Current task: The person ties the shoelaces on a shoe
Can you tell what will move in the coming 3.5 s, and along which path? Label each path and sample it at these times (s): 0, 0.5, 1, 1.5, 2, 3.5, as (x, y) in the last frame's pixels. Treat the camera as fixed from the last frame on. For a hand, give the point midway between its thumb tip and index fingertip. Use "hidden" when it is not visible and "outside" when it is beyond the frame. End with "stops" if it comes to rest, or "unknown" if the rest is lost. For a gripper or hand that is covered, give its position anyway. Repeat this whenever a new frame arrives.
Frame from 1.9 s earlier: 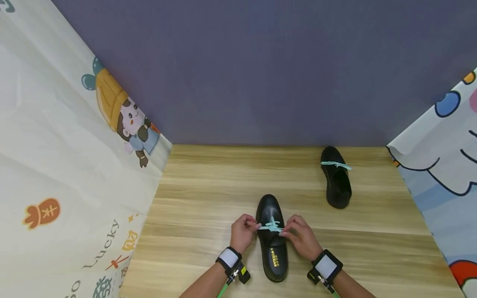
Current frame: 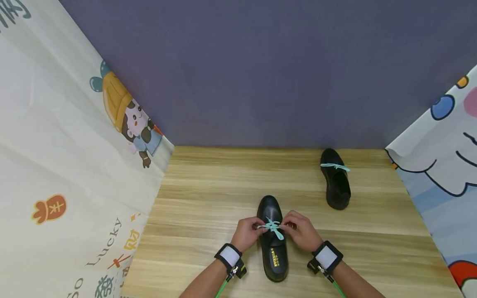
black leather shoe: (272, 238) (272, 238) (272, 236) (273, 234) (279, 222) (301, 179)
mint green shoelace: (272, 226) (273, 226) (272, 225) (274, 225) (280, 213) (303, 170)
left hand: (269, 230) (270, 228) (290, 237) (292, 241) (296, 227) (316, 181)
right hand: (283, 228) (292, 226) (298, 221) (303, 224) (309, 225) (310, 235)

